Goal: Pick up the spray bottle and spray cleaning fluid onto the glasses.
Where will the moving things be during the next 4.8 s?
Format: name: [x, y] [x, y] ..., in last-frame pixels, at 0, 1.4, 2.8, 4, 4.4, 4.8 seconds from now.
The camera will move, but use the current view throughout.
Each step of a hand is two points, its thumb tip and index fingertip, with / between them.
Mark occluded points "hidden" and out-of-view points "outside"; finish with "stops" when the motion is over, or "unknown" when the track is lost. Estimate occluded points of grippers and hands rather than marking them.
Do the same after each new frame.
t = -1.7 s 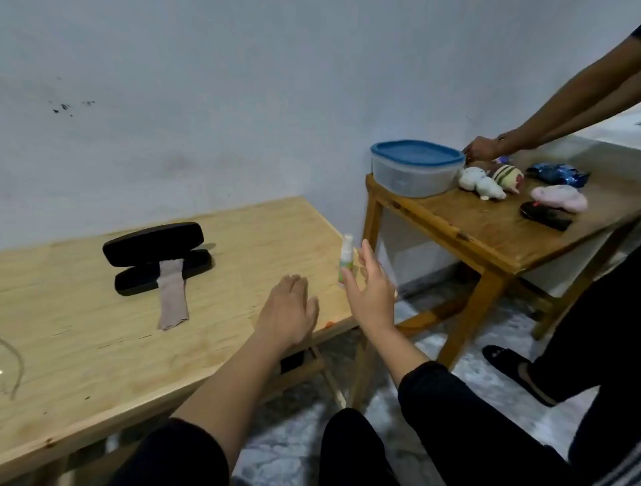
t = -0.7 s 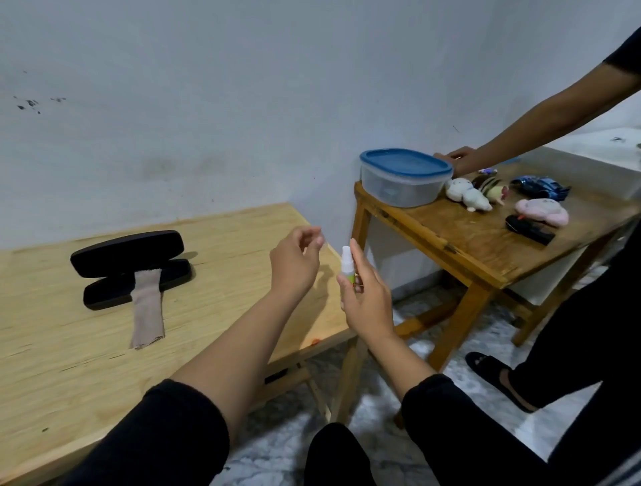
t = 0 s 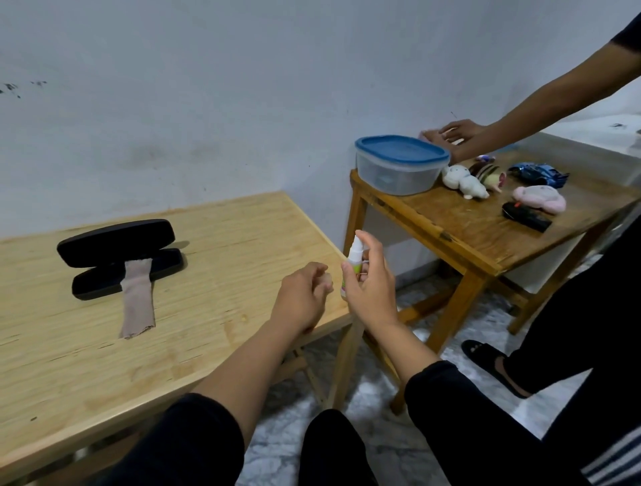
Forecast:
small white spray bottle with green label: [354, 261] outside [37, 297] [20, 273] [20, 269] [58, 266]
clear-framed glasses: outside outside [7, 271] [88, 239] [90, 234] [48, 231]
left hand: [327, 281]/[325, 266] outside outside outside outside outside
right hand: [344, 261]/[355, 232] outside [8, 299]/outside outside outside [42, 227]/[30, 224]

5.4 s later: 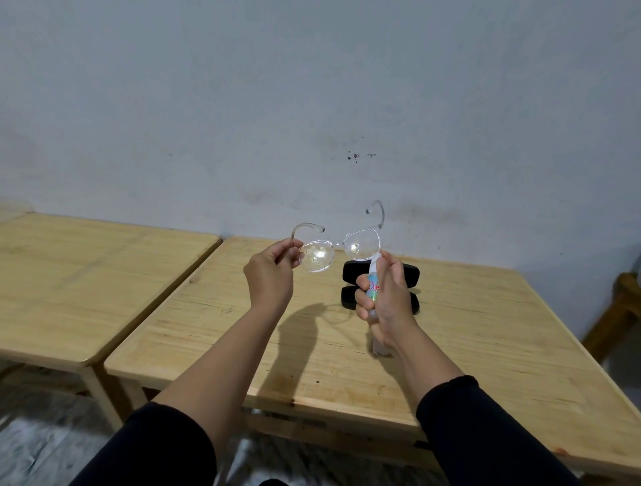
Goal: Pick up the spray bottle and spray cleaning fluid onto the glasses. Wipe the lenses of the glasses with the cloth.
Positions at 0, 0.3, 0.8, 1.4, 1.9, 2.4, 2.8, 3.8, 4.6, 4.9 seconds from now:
small white spray bottle with green label: [373, 284] [355, 295] [358, 307] [582, 330] outside outside [640, 406] [626, 402] stops
clear-framed glasses: [339, 246] [344, 247] [342, 248] [437, 277] [503, 298] [501, 299] [483, 287] [301, 271] [302, 278] [303, 277]
left hand: [291, 249]/[301, 243] [297, 249]/[307, 243] [294, 248]/[303, 242] [384, 269]/[396, 263] [436, 283]/[453, 277] [436, 285]/[455, 280] [422, 273]/[434, 266] [241, 277]/[255, 266] [250, 281]/[260, 272] [253, 281]/[263, 272]
right hand: [377, 257]/[371, 253] [356, 267]/[350, 263] [360, 283]/[356, 270] [562, 325]/[570, 298] outside [638, 393]/outside [624, 359]/[634, 331] [378, 317]/[377, 290] [370, 310]/[363, 295] [368, 310]/[366, 292]

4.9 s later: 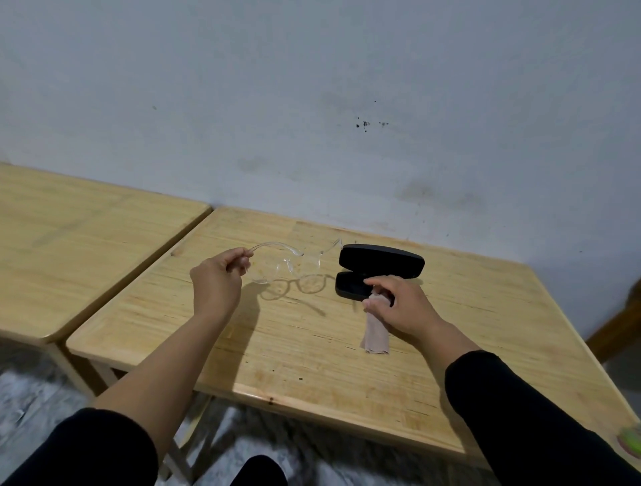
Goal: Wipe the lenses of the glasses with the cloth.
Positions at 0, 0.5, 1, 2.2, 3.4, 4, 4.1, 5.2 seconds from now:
clear-framed glasses: [293, 262] [304, 272] [322, 280] [381, 294] [400, 295] [413, 294] stops
beige cleaning cloth: [377, 325] [376, 330] [374, 315] [402, 298] [412, 294] [428, 287] [423, 285] [436, 290]
left hand: [237, 261]/[249, 252] [250, 266]/[261, 258] [270, 272]/[279, 263] [332, 281]/[346, 280] [341, 284]/[364, 279] [349, 290]/[373, 294] [348, 289]/[370, 291] [349, 293]/[366, 301]
right hand: [364, 301]/[363, 281] [368, 327]/[362, 309] [382, 306]/[380, 308] [412, 294]/[419, 289] [417, 294]/[415, 287] [438, 295]/[446, 281] [432, 291]/[439, 276] [453, 295]/[456, 280]

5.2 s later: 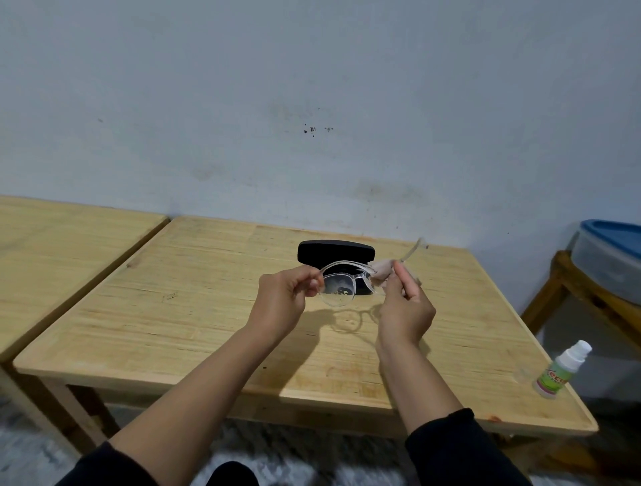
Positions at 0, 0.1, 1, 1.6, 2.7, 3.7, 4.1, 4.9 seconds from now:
clear-framed glasses: [359, 281] [358, 278] [354, 270] stops
beige cleaning cloth: [382, 273] [380, 271] [369, 262] [373, 268] [376, 268] [364, 280] [348, 276] [359, 270]
left hand: [304, 282]/[319, 287] [303, 279]/[317, 286] [296, 270]/[314, 274] [292, 263]/[308, 268] [293, 265]/[312, 269] [286, 266]/[305, 272] [295, 269]/[310, 276] [290, 270]/[309, 274]
right hand: [395, 275]/[397, 262] [393, 274]/[394, 260] [382, 268]/[382, 253] [379, 272]/[386, 261] [380, 273]/[390, 262] [371, 273]/[373, 267] [361, 271]/[359, 260] [368, 269]/[366, 256]

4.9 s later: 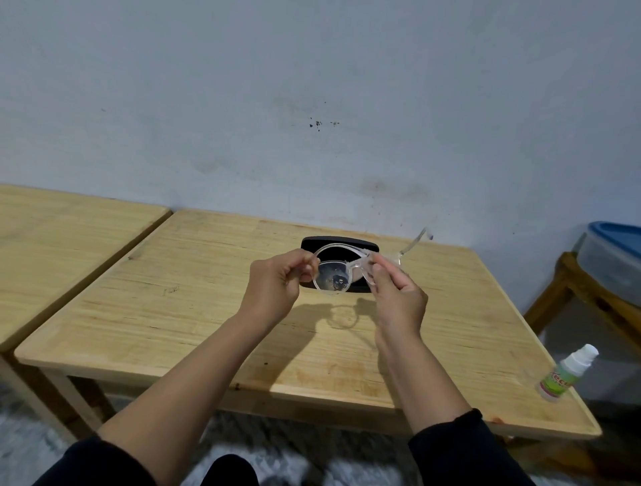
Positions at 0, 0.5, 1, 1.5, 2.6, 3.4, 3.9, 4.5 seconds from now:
clear-framed glasses: [356, 269] [331, 270] [343, 267] [359, 267] [345, 273] [346, 272] [356, 268] [356, 261]
beige cleaning cloth: [364, 268] [353, 289] [329, 284] [335, 279] [324, 290] [322, 289] [347, 280] [341, 275]
left hand: [294, 266]/[313, 271] [268, 263]/[291, 263] [290, 275]/[311, 271] [307, 275]/[325, 276] [286, 281]/[307, 283] [285, 279]/[306, 281] [298, 280]/[319, 283] [296, 288]/[315, 293]
right hand: [373, 267]/[371, 254] [368, 288]/[361, 280] [341, 286]/[339, 279] [339, 286]/[345, 272] [330, 290]/[327, 282] [333, 288]/[328, 277] [317, 288]/[317, 275] [342, 276]/[341, 263]

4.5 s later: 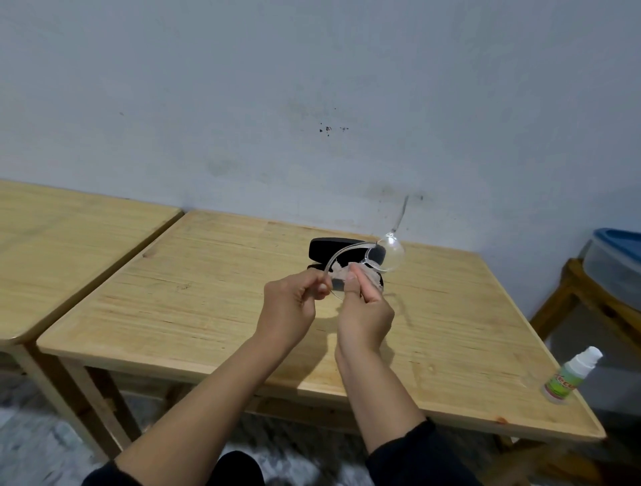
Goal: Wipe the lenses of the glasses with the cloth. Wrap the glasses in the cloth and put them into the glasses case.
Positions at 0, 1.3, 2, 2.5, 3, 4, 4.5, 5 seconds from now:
clear-framed glasses: [365, 261] [328, 257] [188, 283] stops
beige cleaning cloth: [350, 274] [326, 278] [299, 309] [299, 309] [320, 306] [358, 303] [360, 288] [361, 304]
left hand: [306, 285]/[325, 291] [268, 267]/[285, 264] [138, 294]/[149, 286] [137, 308]/[152, 287] [308, 298]/[310, 284] [364, 268]/[363, 253] [354, 248]/[366, 239] [330, 251]/[341, 246]
right hand: [350, 275]/[350, 262] [326, 279]/[329, 267] [308, 305]/[310, 295] [308, 307]/[309, 296] [329, 298]/[330, 284] [358, 269]/[356, 263] [372, 267]/[386, 250] [393, 274]/[396, 272]

